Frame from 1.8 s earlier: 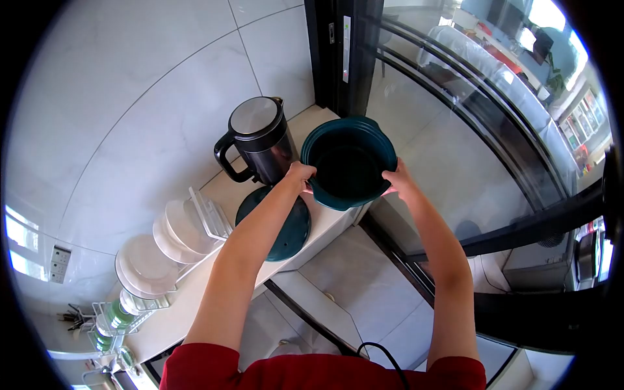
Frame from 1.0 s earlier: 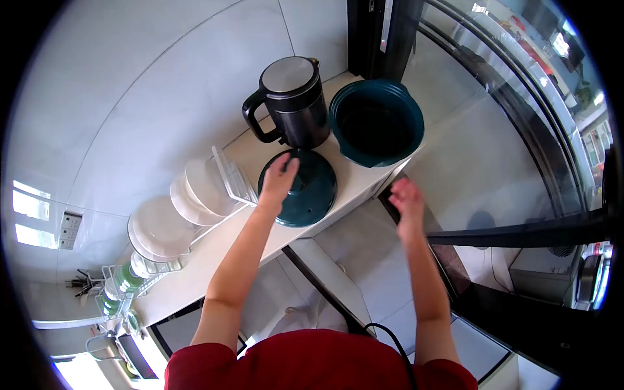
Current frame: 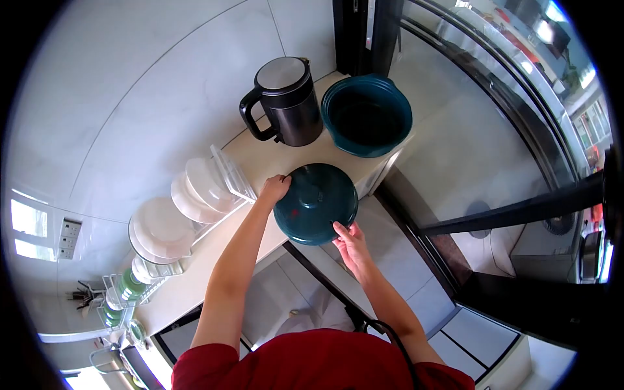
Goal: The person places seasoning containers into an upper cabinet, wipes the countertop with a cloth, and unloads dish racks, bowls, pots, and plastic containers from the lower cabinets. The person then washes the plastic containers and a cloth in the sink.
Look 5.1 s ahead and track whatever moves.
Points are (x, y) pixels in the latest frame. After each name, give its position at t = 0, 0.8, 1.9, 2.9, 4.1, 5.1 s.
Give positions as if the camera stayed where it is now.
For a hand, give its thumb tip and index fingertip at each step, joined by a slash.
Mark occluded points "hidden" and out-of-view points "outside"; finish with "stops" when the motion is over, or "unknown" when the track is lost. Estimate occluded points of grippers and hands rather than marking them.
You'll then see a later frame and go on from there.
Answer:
dark teal pot lid: (315, 203) (379, 128) (375, 117) (365, 106) (365, 110) (352, 131)
left hand: (288, 176)/(284, 180) (345, 112)/(337, 118) (345, 108)/(345, 108) (342, 106)/(330, 104) (343, 114)/(323, 106) (205, 320)/(211, 313)
right hand: (337, 225)/(339, 216) (423, 136)/(422, 125) (418, 112)/(414, 109) (361, 97)/(375, 83) (360, 102)/(372, 88) (231, 313)/(227, 308)

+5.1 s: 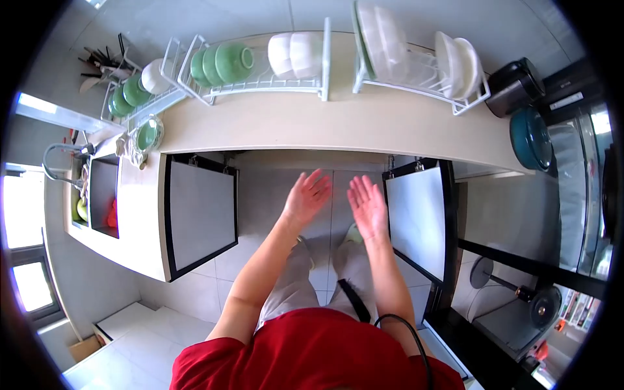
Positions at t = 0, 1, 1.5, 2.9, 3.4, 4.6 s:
stack of enamel bowls in a green basin: hidden (315, 135) (315, 149) (288, 251) (209, 227) (145, 191)
left hand: (306, 173)/(322, 171) (302, 144)/(298, 138) (302, 159)/(297, 152) (270, 285)/(260, 270) (188, 294)/(175, 273) (118, 225)/(117, 214)
right hand: (379, 185)/(365, 177) (327, 140)/(327, 136) (327, 157)/(329, 150) (312, 267)/(313, 247) (221, 258)/(215, 232) (133, 196)/(132, 183)

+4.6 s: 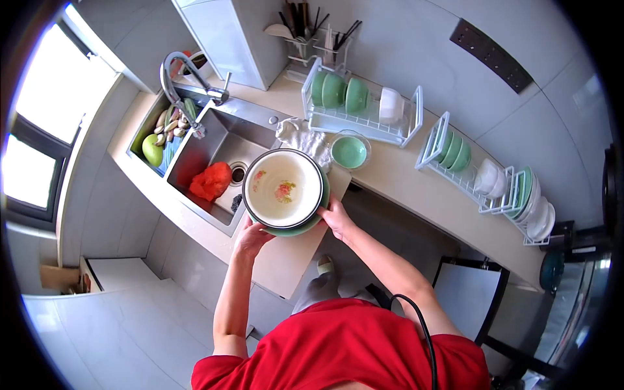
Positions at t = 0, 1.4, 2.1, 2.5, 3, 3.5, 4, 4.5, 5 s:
stack of yellow and green lidded containers: (382, 195) (382, 195) (385, 191) (385, 192) (385, 201) (385, 204) (379, 230) (383, 286) (339, 335)
left hand: (267, 223)/(260, 205) (359, 218)/(360, 215) (373, 189)/(374, 188) (372, 187)/(376, 188) (368, 193)/(371, 196) (378, 194)/(384, 195) (365, 223)/(369, 222) (361, 283)/(362, 278) (304, 336)/(317, 322)
right hand: (316, 206)/(316, 191) (402, 231)/(400, 229) (397, 193)/(397, 192) (393, 193)/(395, 190) (399, 202)/(396, 201) (399, 201)/(393, 197) (389, 230)/(387, 226) (393, 281)/(392, 272) (359, 329)/(352, 314)

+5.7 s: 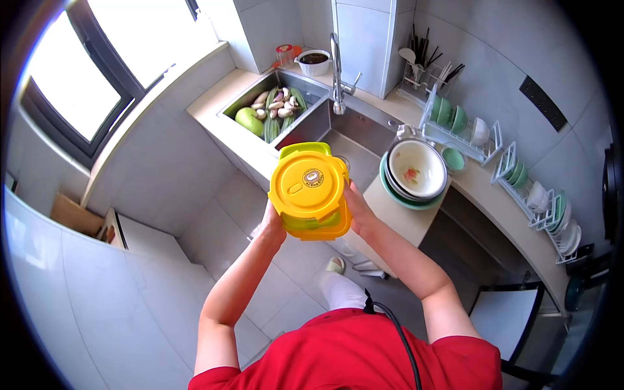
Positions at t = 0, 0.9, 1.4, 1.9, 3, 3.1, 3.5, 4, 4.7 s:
stack of yellow and green lidded containers: (310, 191) (319, 127) (338, 143) (344, 146) stops
left hand: (285, 181)/(296, 178) (309, 119)/(318, 123) (330, 136)/(336, 141) (334, 138)/(341, 144) (314, 139)/(318, 146) (314, 141)/(321, 148) (423, 216)/(435, 225) (449, 222)/(454, 225) (435, 218)/(432, 216)
right hand: (341, 176)/(339, 177) (338, 129)/(342, 134) (353, 149)/(360, 154) (358, 149)/(365, 157) (342, 157)/(338, 160) (350, 162)/(343, 162) (457, 258)/(452, 245) (490, 258)/(481, 251) (463, 223)/(458, 221)

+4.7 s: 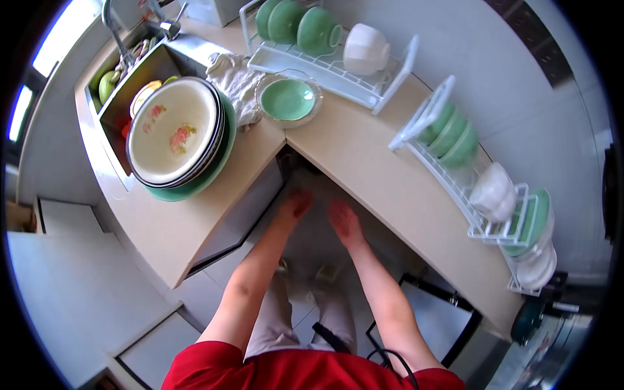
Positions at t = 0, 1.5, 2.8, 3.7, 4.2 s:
brownish-gray shallow bowl: hidden (318, 177) (223, 295) (143, 131) (163, 127)
left hand: (298, 192)/(300, 187) (313, 179)/(305, 176) (205, 318)/(191, 293) (117, 135)/(124, 133) (148, 133)/(146, 134)
right hand: (346, 206)/(338, 201) (328, 182)/(331, 179) (257, 310)/(264, 275) (160, 134)/(179, 131) (167, 134)/(198, 124)

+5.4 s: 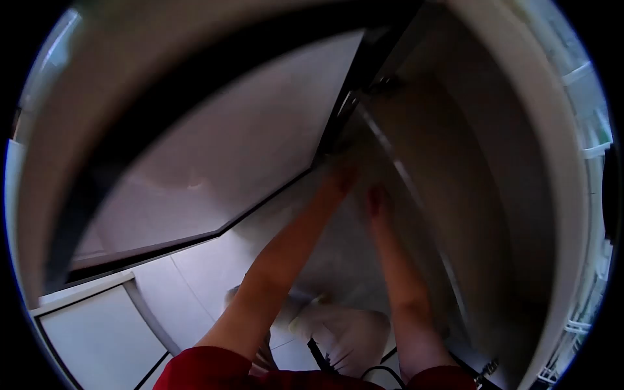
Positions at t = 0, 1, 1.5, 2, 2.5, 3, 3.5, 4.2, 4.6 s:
green box with round yellow-lidded container on top: hidden (396, 137) (405, 194) (406, 202) (399, 220) (379, 338) hidden hidden hidden
left hand: (341, 162)/(348, 158) (354, 169)/(358, 171) (386, 166)/(382, 167) (400, 178)/(399, 177) (394, 194)/(388, 198) (338, 300)/(331, 289) unknown
right hand: (380, 192)/(376, 190) (407, 162)/(406, 161) (414, 217)/(410, 218) (435, 214)/(436, 211) (418, 228)/(419, 221) (411, 341)/(418, 310) unknown

